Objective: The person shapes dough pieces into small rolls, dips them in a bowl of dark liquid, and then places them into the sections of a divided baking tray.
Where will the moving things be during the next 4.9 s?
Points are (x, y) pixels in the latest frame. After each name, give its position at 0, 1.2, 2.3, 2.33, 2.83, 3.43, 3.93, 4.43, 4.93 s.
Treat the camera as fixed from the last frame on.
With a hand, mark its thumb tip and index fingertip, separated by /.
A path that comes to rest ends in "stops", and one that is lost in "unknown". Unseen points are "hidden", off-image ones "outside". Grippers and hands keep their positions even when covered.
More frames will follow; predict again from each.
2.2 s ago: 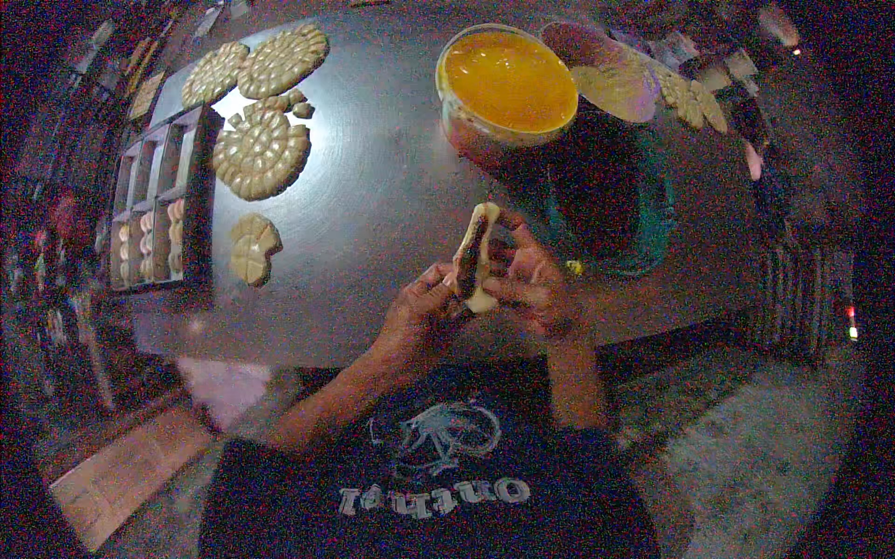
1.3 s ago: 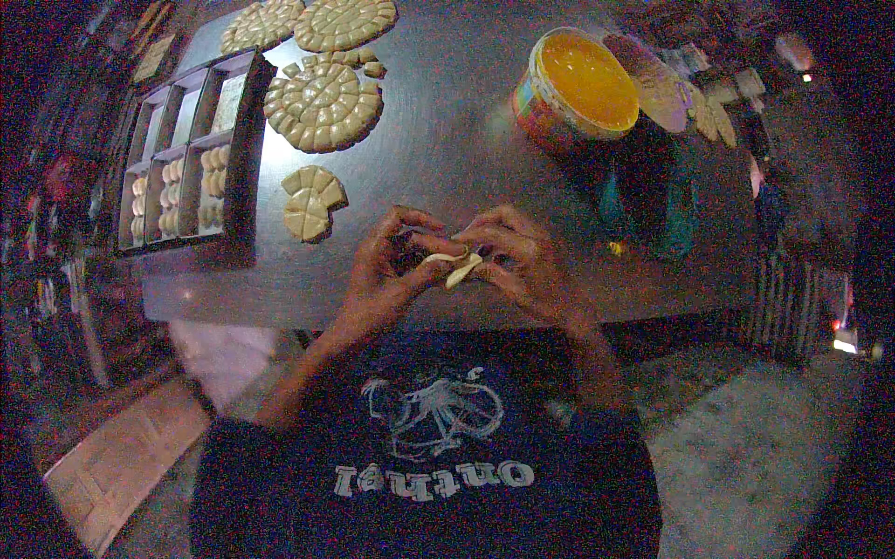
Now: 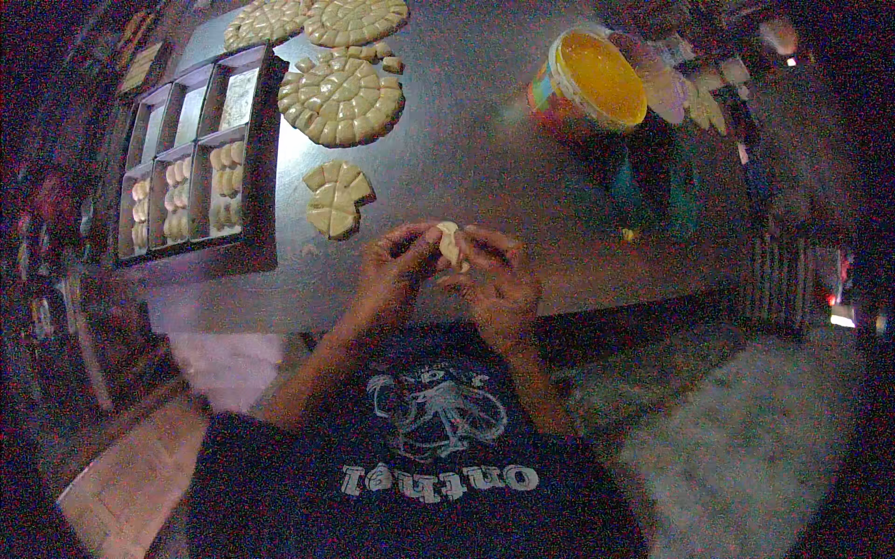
small dough piece: (449, 243) (451, 272) (483, 246) (484, 246) hidden hidden (431, 226) stops
small dough piece: hidden hidden (247, 153) (249, 146) (454, 223) (527, 248) (568, 263) (589, 201) (577, 212)
left hand: (438, 236)/(447, 232) (479, 283)/(458, 233) (251, 149)/(249, 145) (250, 148)/(250, 143) (431, 224)/(448, 225) (555, 240)/(554, 219) (574, 270)/(579, 252) (398, 231)/(391, 225) (416, 223)/(409, 217)
right hand: (457, 266)/(460, 242) (479, 274)/(471, 261) (435, 262)/(433, 245) (433, 260)/(431, 243) (461, 238)/(462, 205) (541, 242)/(547, 220) (585, 260)/(585, 244) (590, 206)/(578, 196) (580, 214)/(566, 208)

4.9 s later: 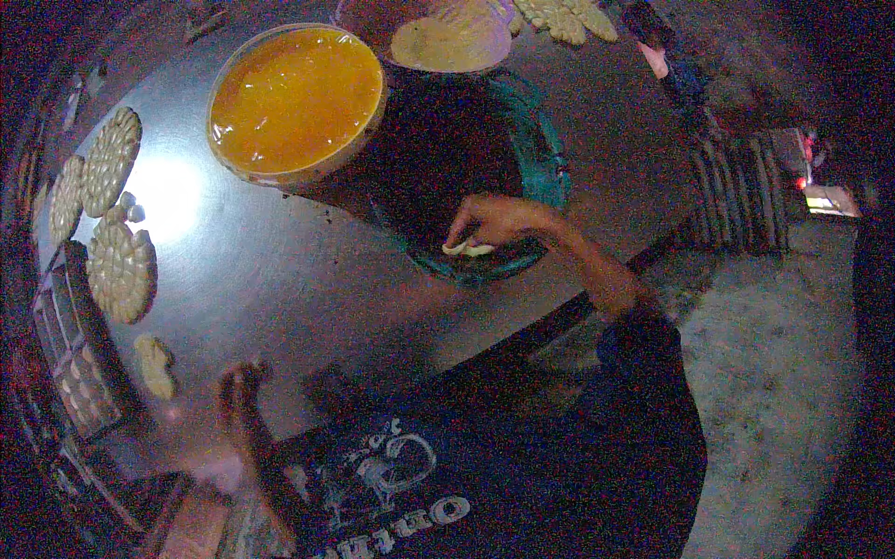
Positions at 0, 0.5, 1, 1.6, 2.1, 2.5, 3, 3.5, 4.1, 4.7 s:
small dough piece: (468, 249) (367, 341) (279, 394) (232, 432) (217, 411) (224, 409) (223, 418) (226, 436) (281, 412) (286, 372)
left hand: (236, 379)/(235, 367) (314, 386)/(345, 372) (219, 422)/(234, 424) (202, 455)/(206, 438) (200, 401)/(219, 389) (205, 421)/(210, 401) (196, 407)/(217, 397) (198, 454)/(208, 438) (249, 413)/(232, 386) (181, 379)/(175, 372)
right hand: (473, 250)/(450, 249) (387, 373)/(356, 297) (306, 410)/(313, 348) (247, 437)/(220, 411) (213, 438)/(178, 427) (216, 418)/(212, 397) (214, 446)/(190, 438) (210, 445)/(199, 414) (274, 406)/(278, 401) (288, 389)/(280, 374)

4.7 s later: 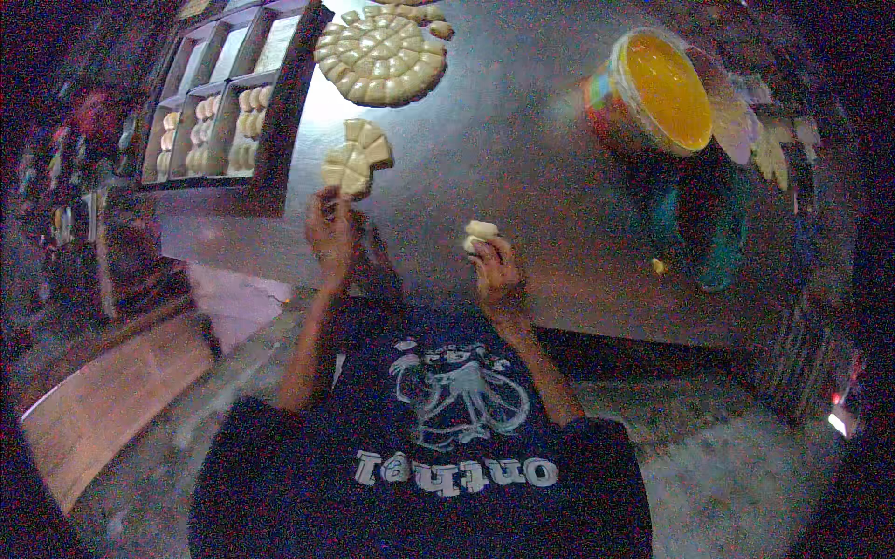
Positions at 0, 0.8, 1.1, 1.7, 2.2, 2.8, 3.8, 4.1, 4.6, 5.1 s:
small dough piece: (474, 245) (476, 244) (437, 232) stops
small dough piece: hidden (304, 93) (333, 99) (490, 224) (572, 253) hidden (621, 239) (627, 244) (630, 235) (620, 245)
left hand: (350, 195)/(342, 186) (299, 91)/(300, 82) (314, 99)/(313, 83) (491, 167)/(491, 143) (582, 188)/(603, 221) (609, 322)/(632, 281) (487, 210)/(480, 206) stops
right hand: (474, 260)/(480, 242) (477, 224)/(489, 204) (390, 140)/(401, 108) (491, 230)/(489, 213) (569, 262)/(578, 249) (586, 266)/(594, 245) (621, 239)/(612, 228) (631, 245)/(619, 236) (634, 238)/(622, 227) (626, 243)/(611, 234)

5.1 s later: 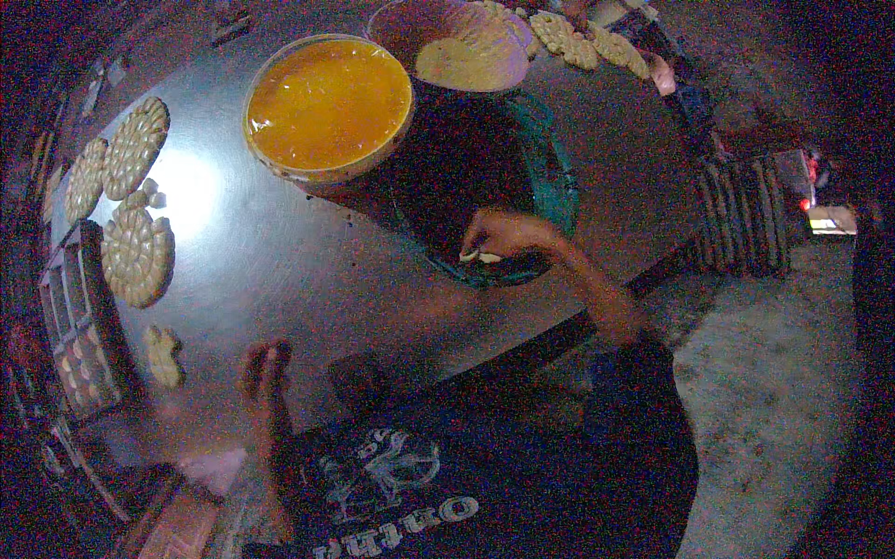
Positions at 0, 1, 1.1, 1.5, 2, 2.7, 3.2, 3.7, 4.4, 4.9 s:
small dough piece: (480, 257) (314, 355) (301, 367) (218, 416) (211, 422) (206, 415) (215, 422) (224, 436) (229, 393) (264, 365)
left hand: (275, 355)/(274, 346) (282, 395)/(296, 386) (250, 406)/(268, 400) (214, 432)/(211, 411) (192, 406)/(212, 393) (188, 428)/(198, 403) (198, 414)/(220, 405) (206, 444)/(217, 432) (219, 418)/(201, 370) (148, 391)/(142, 373)
right hand: (485, 251)/(463, 253) (339, 369)/(335, 296) (336, 372)/(336, 311) (247, 439)/(219, 424) (220, 428)/(190, 420) (208, 410)/(207, 395) (223, 445)/(200, 441) (220, 442)/(211, 426) (237, 390)/(231, 367) (270, 373)/(266, 366)

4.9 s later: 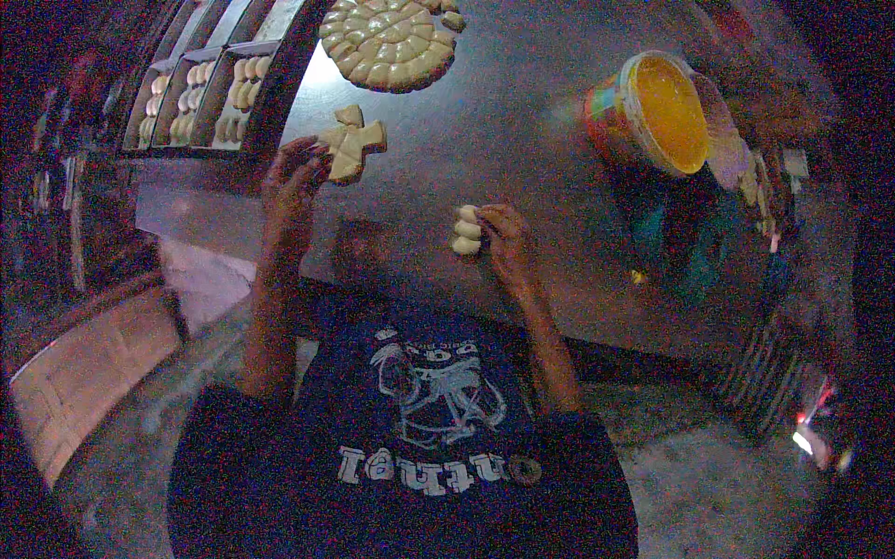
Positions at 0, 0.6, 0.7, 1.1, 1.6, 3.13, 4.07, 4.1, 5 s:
small dough piece: (468, 214) hidden hidden hidden (532, 250) stops
small dough piece: (373, 136) (365, 172) (380, 184) (500, 240) hidden (715, 165) (644, 231) (641, 230) (669, 213)
left hand: (319, 159)/(317, 140) (343, 203)/(353, 178) (346, 204)/(355, 180) (444, 193)/(440, 164) (687, 338)/(694, 305) (589, 242)/(585, 239) (617, 239)/(604, 227) (619, 242)/(603, 227) (610, 201)/(607, 212)
right hand: (482, 221)/(478, 213) (378, 182)/(375, 166) (401, 198)/(402, 187) (497, 247)/(502, 218) (621, 300)/(622, 267) (708, 171)/(700, 153) (619, 278)/(648, 230) (618, 278)/(646, 232) (647, 245)/(674, 195)

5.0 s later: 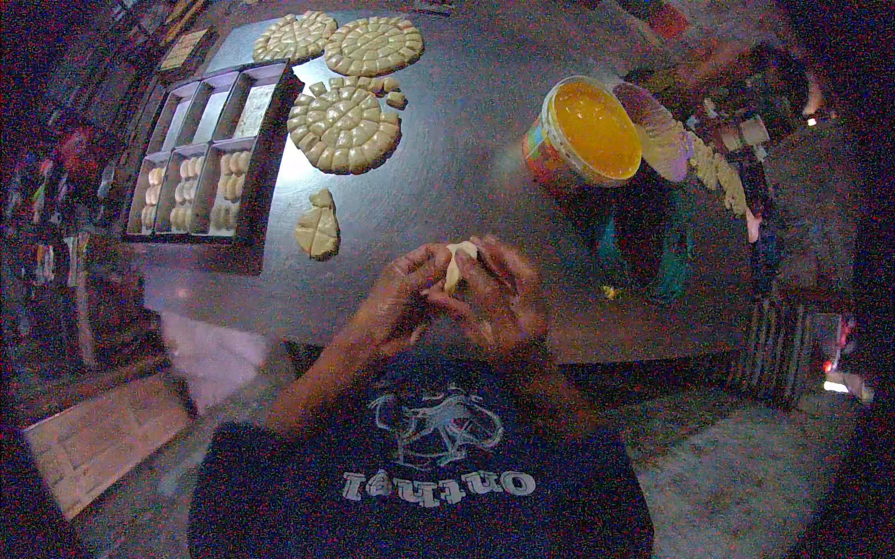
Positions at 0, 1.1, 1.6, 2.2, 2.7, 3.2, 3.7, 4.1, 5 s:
small dough piece: (459, 264) (451, 295) (452, 305) (445, 304) (454, 295) (464, 282) (482, 295) stops
small dough piece: (322, 198) (322, 198) (322, 198) (322, 198) (322, 198) (328, 190) (412, 224) (494, 205) (634, 183)
left hand: (440, 251)/(457, 252) (443, 284)/(452, 280) (442, 309)/(445, 302) (443, 300)/(435, 270) (419, 276)/(406, 236) (325, 191)/(314, 185) (405, 213)/(400, 195) (474, 280)/(467, 251) (454, 280)/(457, 276)
right hand: (454, 284)/(461, 251) (468, 304)/(454, 291) (451, 307)/(455, 294) (454, 301)/(456, 294) (462, 302)/(460, 280) (473, 286)/(474, 271) (428, 249)/(436, 225) (456, 287)/(455, 268) (641, 200)/(635, 185)

